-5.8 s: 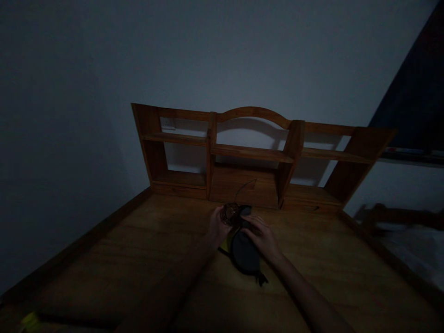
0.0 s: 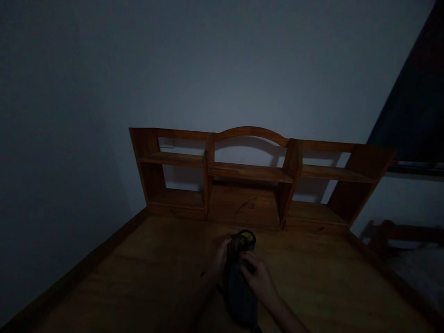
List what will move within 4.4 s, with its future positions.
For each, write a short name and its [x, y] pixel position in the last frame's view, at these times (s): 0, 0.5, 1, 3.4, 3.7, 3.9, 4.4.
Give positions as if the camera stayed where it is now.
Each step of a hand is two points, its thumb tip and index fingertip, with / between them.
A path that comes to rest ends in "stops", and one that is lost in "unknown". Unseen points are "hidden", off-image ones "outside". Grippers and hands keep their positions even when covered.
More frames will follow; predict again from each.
gray and yellow cleaning cloth: [241, 289] [246, 277] [245, 277] [234, 272] [234, 280] stops
small shiny brown ornament: hidden [243, 242] [242, 240] hidden [232, 246] [235, 246] [239, 249]
right hand: [241, 266]/[237, 258] [249, 259]/[247, 250] [247, 251]/[247, 246] [257, 258]/[252, 248] [247, 252]/[247, 240] [244, 254]/[243, 239] [253, 254]/[248, 243]

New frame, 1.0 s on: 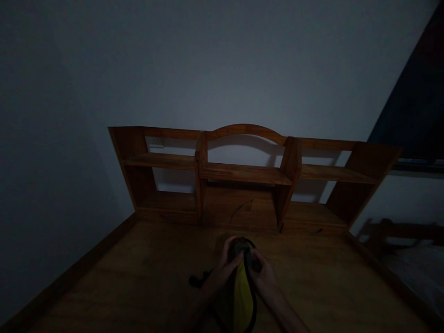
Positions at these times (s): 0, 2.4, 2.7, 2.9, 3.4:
gray and yellow cleaning cloth: [241, 291] [228, 286] [229, 294] stops
small shiny brown ornament: [238, 249] hidden [227, 255] [230, 256] [234, 259]
right hand: [243, 262]/[243, 256] [253, 270]/[249, 259] [243, 263]/[243, 248] [239, 266]/[239, 247] [249, 265]/[244, 252]

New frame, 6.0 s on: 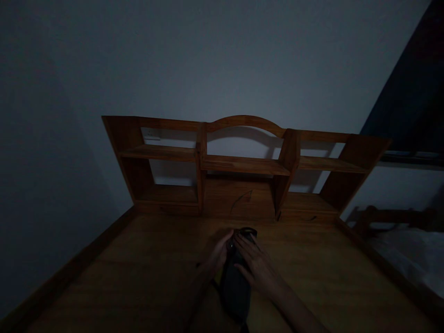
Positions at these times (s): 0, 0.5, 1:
right hand: [239, 265]/[234, 242] [244, 260]/[235, 244] [248, 261]/[238, 242]

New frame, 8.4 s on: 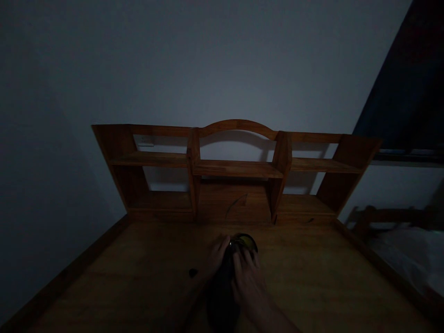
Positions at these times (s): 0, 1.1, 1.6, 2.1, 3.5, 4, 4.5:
gray and yellow cleaning cloth: [223, 289] [224, 291] [224, 291] [226, 271] [231, 295] [223, 298] [229, 297]
small shiny brown ornament: [232, 246] [232, 245] [235, 248] [220, 239] hidden [221, 235] hidden
left hand: [228, 239]/[231, 239] [228, 236]/[232, 241] [231, 239]/[235, 239] [215, 230]/[228, 237] [229, 246]/[235, 242] [214, 236]/[222, 229] [231, 247]/[238, 237]
right hand: [230, 277]/[231, 255] [234, 276]/[228, 257] [238, 272]/[230, 262] [245, 248]/[243, 242] [240, 260]/[234, 242] [225, 276]/[218, 252] [235, 265]/[230, 247]

